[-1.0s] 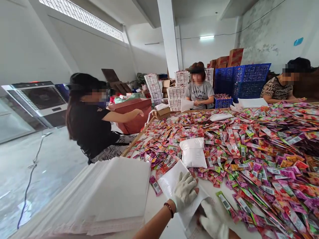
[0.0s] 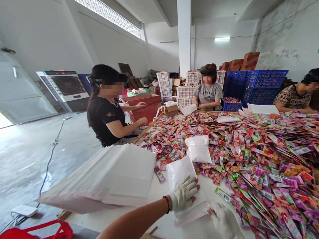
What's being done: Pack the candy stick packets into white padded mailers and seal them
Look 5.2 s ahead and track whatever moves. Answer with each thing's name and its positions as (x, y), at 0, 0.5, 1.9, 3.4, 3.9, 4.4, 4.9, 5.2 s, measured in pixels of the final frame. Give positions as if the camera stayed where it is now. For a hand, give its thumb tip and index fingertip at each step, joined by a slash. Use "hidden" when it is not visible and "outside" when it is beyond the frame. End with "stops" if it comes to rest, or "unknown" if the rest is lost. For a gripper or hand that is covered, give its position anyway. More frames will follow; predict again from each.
white padded mailer: (184, 186) (184, 175) (188, 177) hidden (174, 133) stops
left hand: (195, 200)/(201, 189) (198, 201)/(202, 188) (190, 217)/(191, 216) unknown

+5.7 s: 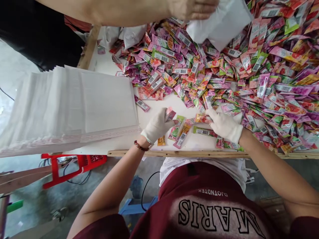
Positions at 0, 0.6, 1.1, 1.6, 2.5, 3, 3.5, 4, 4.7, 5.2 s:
bunch of candy stick packets: (205, 113) (209, 114) (216, 115) (217, 134) (226, 113) (216, 133) (216, 119) (215, 127) (237, 116) (243, 106)
small bunch of candy stick packets: (170, 115) (151, 120) (164, 124) (187, 132) (184, 97) (203, 108) (186, 122) (171, 126) (187, 107) (170, 92)
left hand: (176, 121)/(169, 118) (156, 126)/(150, 124) (166, 130)/(163, 127) (183, 132)/(186, 130) (184, 102)/(182, 101) (202, 117)/(201, 112) (181, 129)/(184, 118) (163, 132)/(166, 123) (186, 111)/(184, 106) (171, 99)/(167, 91)
right hand: (207, 121)/(206, 117) (212, 119)/(207, 111) (221, 118)/(214, 113) (225, 135)/(220, 133) (232, 117)/(228, 111) (221, 135)/(213, 129) (216, 125)/(212, 115) (220, 136)/(213, 126) (236, 121)/(235, 113) (242, 113)/(241, 103)

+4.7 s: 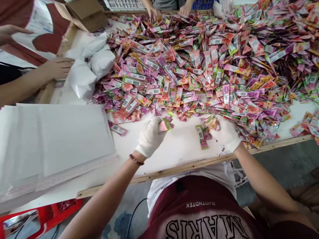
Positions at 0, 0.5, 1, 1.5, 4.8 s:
bunch of candy stick packets: (211, 124) (214, 115) (200, 129) hidden (179, 133)
small bunch of candy stick packets: (164, 125) (145, 113) (152, 127) (149, 129) (172, 123)
left hand: (164, 129)/(161, 124) (147, 120)/(143, 113) (146, 135)/(147, 127) (147, 137)/(146, 132) (171, 123)/(174, 118)
right hand: (211, 129)/(209, 122) (214, 121)/(212, 112) (203, 134)/(201, 125) unknown

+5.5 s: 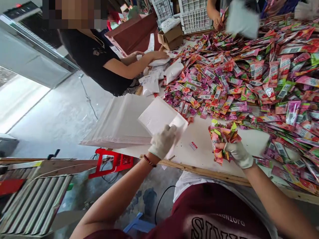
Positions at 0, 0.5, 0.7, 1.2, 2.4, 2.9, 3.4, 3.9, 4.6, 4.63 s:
bunch of candy stick packets: (223, 140) (215, 148) (216, 140) (218, 148) hidden (223, 96) hidden hidden hidden hidden
white padded mailer: (162, 121) (196, 130) (194, 131) (194, 126) (182, 124) (200, 118) (213, 102) (196, 128) (200, 121) (200, 121)
left hand: (174, 135)/(174, 132) (211, 135)/(213, 139) (210, 137)/(212, 142) (211, 137)/(212, 131) (205, 122)/(208, 122) (202, 96)/(196, 98) (195, 87)/(190, 91) (211, 129)/(212, 123) (214, 137)/(220, 129) (214, 137)/(220, 129)
right hand: (216, 145)/(216, 137) (221, 156)/(217, 140) (218, 150)/(218, 140) (215, 152)/(217, 135) unknown

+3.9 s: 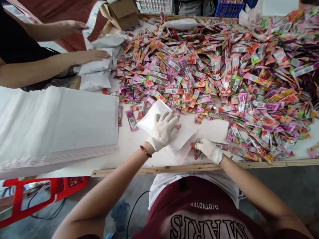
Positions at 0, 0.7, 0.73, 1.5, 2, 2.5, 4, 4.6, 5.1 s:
white padded mailer: (164, 127) (169, 119) (168, 119) (166, 116) (165, 118) (163, 116) (130, 47) stops
left hand: (180, 126)/(182, 119) (184, 133)/(189, 124) (184, 133)/(189, 124) (185, 133)/(183, 128) (163, 146)/(165, 147) (160, 134)/(152, 128) (160, 125)/(166, 120) (174, 118)/(166, 121) (166, 113)/(165, 112)
right hand: (189, 145)/(193, 148) (208, 143)/(206, 144) (207, 141)/(205, 143) (237, 154)/(231, 150) (192, 134)/(188, 134) (182, 124)/(181, 116) (183, 128)/(188, 126) (191, 107)/(195, 108) (198, 111)/(197, 107)

